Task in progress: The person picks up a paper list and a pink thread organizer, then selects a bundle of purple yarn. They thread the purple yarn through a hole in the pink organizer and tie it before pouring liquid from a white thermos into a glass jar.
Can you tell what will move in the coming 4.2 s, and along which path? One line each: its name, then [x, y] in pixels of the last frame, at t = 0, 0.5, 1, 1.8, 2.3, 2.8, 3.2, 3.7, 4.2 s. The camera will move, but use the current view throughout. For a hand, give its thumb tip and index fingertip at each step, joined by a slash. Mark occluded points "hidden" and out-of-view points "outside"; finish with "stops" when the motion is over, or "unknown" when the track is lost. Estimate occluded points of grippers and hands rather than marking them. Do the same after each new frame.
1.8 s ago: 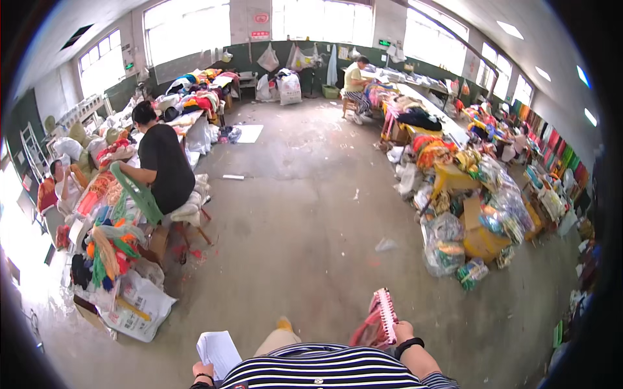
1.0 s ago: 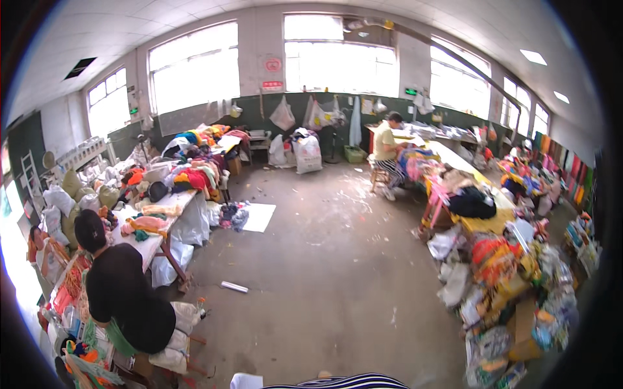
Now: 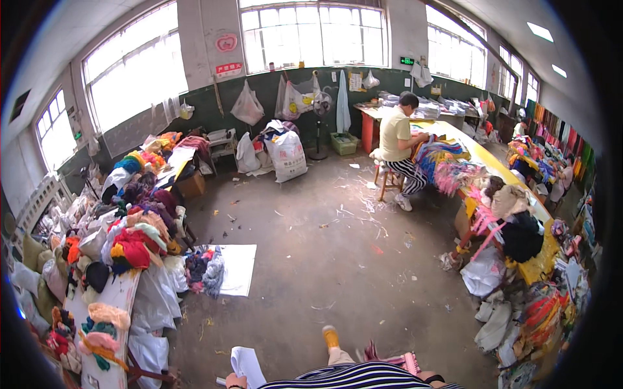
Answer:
printed paper list: [247, 366] [235, 302] [216, 225] [210, 198] [191, 177] [189, 174] [192, 163] [189, 155] [175, 157]
pink organizer filled with threads: [401, 363] [354, 251] [316, 210] [259, 143] [222, 125] [194, 118] [186, 140] stops
left hand: [252, 376]/[248, 377] [235, 306]/[233, 309] [217, 232]/[214, 235] [209, 200]/[207, 205] [190, 178]/[187, 182] [189, 172]/[188, 176] [194, 158]/[193, 160] [189, 152]/[190, 154] [176, 154]/[174, 158]
right hand: [418, 374]/[419, 375] [366, 256]/[366, 256] [331, 217]/[332, 217] [260, 142]/[258, 144] [222, 125]/[222, 125] [192, 122]/[192, 122] [184, 142]/[183, 142] stops

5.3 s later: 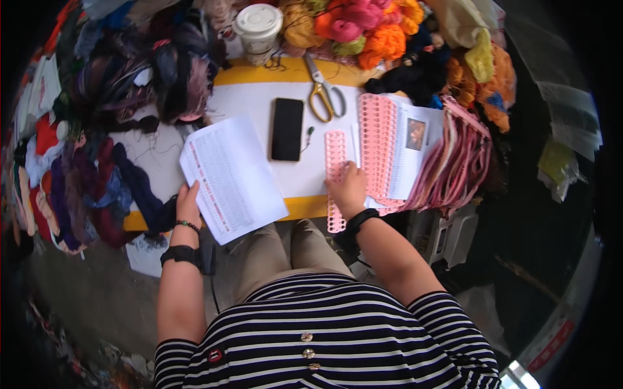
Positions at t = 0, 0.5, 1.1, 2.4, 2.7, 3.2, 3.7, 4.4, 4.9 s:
pink perforated organizer strip: [336, 180] [342, 180] [333, 180] [319, 184] [319, 183] [318, 185] [321, 183] [315, 188] [315, 188]
small blue yarn bundle: [107, 190] [107, 190] [107, 190] [107, 190] [107, 190] [107, 190] [107, 190] [117, 183] [126, 178]
left hand: [197, 181]/[199, 176] [193, 175]/[200, 174] [191, 177]/[201, 176] [190, 176]/[200, 178] [190, 175]/[200, 177] [165, 209]/[173, 204] [187, 276]/[187, 274] [131, 187]/[124, 179] [146, 175]/[146, 170]
right hand: [332, 181]/[350, 163] [337, 178]/[355, 161] [334, 182]/[331, 174] [320, 186]/[314, 169] [320, 184]/[314, 168] [338, 190]/[338, 168] [357, 190]/[359, 172] [317, 200]/[324, 181] [303, 205]/[312, 189]

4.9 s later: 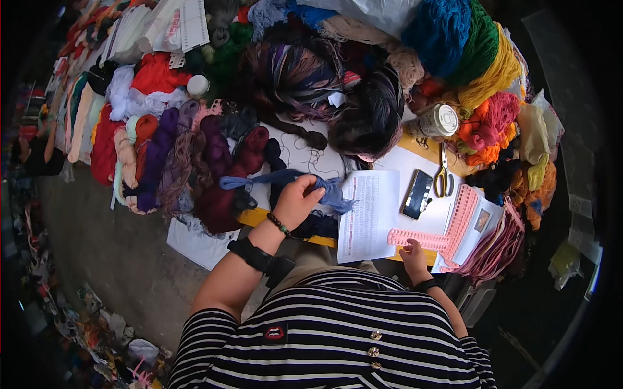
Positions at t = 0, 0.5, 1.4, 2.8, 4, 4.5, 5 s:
small blue yarn bundle: [297, 185] [318, 190] stops
purple-maroon yarn skein: [230, 187] [230, 187] [247, 247] [372, 304] [307, 336] [311, 347] [304, 345]
left hand: [322, 192]/[320, 187] [314, 209]/[315, 194] [289, 326]/[242, 281] [336, 357]/[333, 348] outside outside outside
right hand: [400, 251]/[408, 240] [397, 256]/[404, 248] [347, 328]/[335, 311] [407, 383]/[397, 372] outside outside outside

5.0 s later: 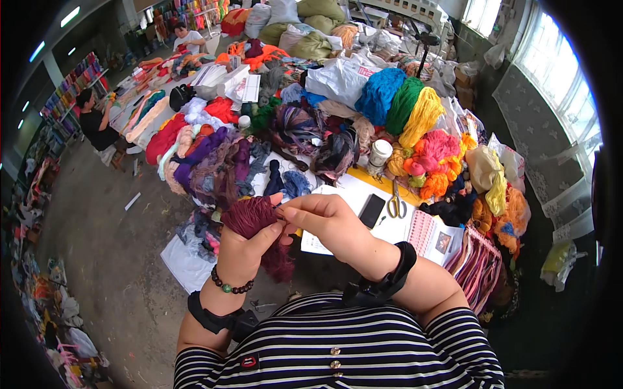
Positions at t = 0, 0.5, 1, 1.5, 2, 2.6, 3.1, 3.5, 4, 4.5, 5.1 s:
purple-maroon yarn skein: [254, 222] [263, 219] [262, 219] [252, 217] [273, 222] [275, 220] [275, 219] [278, 220] [276, 219] [277, 221] [263, 246]
thin bunch of purple yarn strands: hidden hidden hidden [303, 193] hidden hidden hidden hidden hidden hidden [406, 205]
left hand: [279, 224]/[281, 198] [278, 221]/[283, 198] [280, 212]/[286, 208] [260, 210]/[268, 201] [296, 230]/[299, 200] [287, 220]/[299, 203] [293, 227]/[298, 196] [299, 226]/[305, 199] [292, 223]/[302, 201] [298, 224]/[306, 206] [181, 221]/[183, 223]
right hand: [286, 213]/[277, 217] [293, 216]/[284, 219] [294, 216]/[288, 219] [315, 193]/[306, 194] [295, 214]/[294, 221] [302, 213]/[299, 219] [301, 210]/[298, 217] [302, 213]/[297, 220] [306, 211]/[295, 212] [303, 218]/[294, 217] [451, 180]/[448, 179]

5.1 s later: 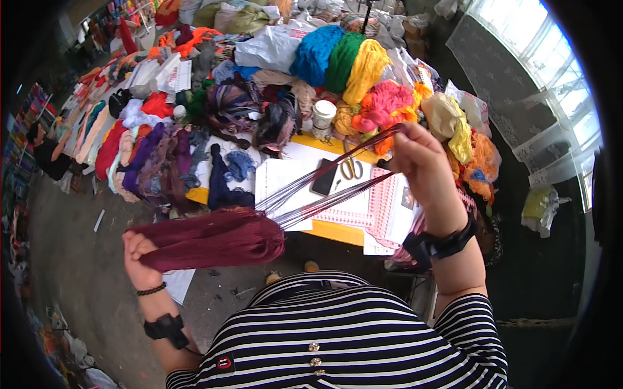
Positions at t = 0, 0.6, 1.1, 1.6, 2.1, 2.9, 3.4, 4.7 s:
pink perforated organizer strip: [341, 215] [341, 215] [341, 215] [341, 215] [341, 215] [334, 221] [334, 220] [310, 214]
purple-maroon yarn skein: [209, 240] [161, 283] [260, 253] [286, 227] [272, 234] [262, 233] [258, 233] [267, 213]
thin bunch of purple yarn strands: [346, 173] [419, 179] [335, 198] [327, 190] [379, 199] [369, 209] [369, 208] [354, 201]
left hand: [126, 235]/[127, 238] [122, 272]/[125, 269] [252, 245]/[264, 233] [301, 229]/[302, 227] [277, 238]/[284, 238] [266, 236]/[274, 237] [260, 234]/[266, 234] [281, 210]/[279, 208]
right hand: [399, 136]/[396, 134] [463, 141]/[464, 141] [303, 241]/[296, 237] [310, 225]/[305, 220] [418, 170]/[415, 173] [331, 225]/[334, 210] [331, 224]/[334, 210] [306, 218]/[314, 205]

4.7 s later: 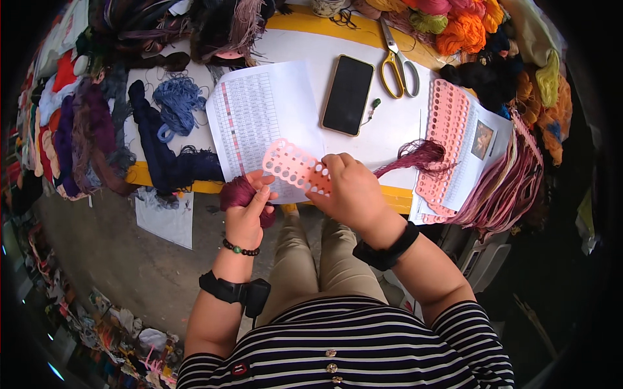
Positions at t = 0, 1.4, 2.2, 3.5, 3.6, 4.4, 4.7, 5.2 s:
pink perforated organizer strip: [321, 178] [344, 173] [344, 176] [314, 170] [313, 170] [315, 175] [318, 175] [324, 182]
purple-maroon yarn skein: [241, 195] [240, 176] [239, 175] [227, 179] [227, 179] [216, 182] [215, 185] [237, 186]
thin bunch of purple yarn strands: [407, 159] [376, 153] [374, 155] [370, 158] [370, 158] [363, 158] [358, 162] [357, 165]
left hand: [264, 185]/[261, 173] [268, 161]/[258, 147] [276, 161]/[263, 147] [254, 173]/[244, 163] [253, 173]/[244, 163] [241, 173]/[232, 163] [233, 173]/[227, 159] [273, 191]/[260, 161]
right hand: [315, 193]/[327, 164] [274, 152]/[280, 164] [273, 155]/[284, 165] [283, 170]/[289, 143] [282, 170]/[288, 143] [274, 168]/[282, 150] [281, 162]/[284, 150] [286, 173]/[287, 162]

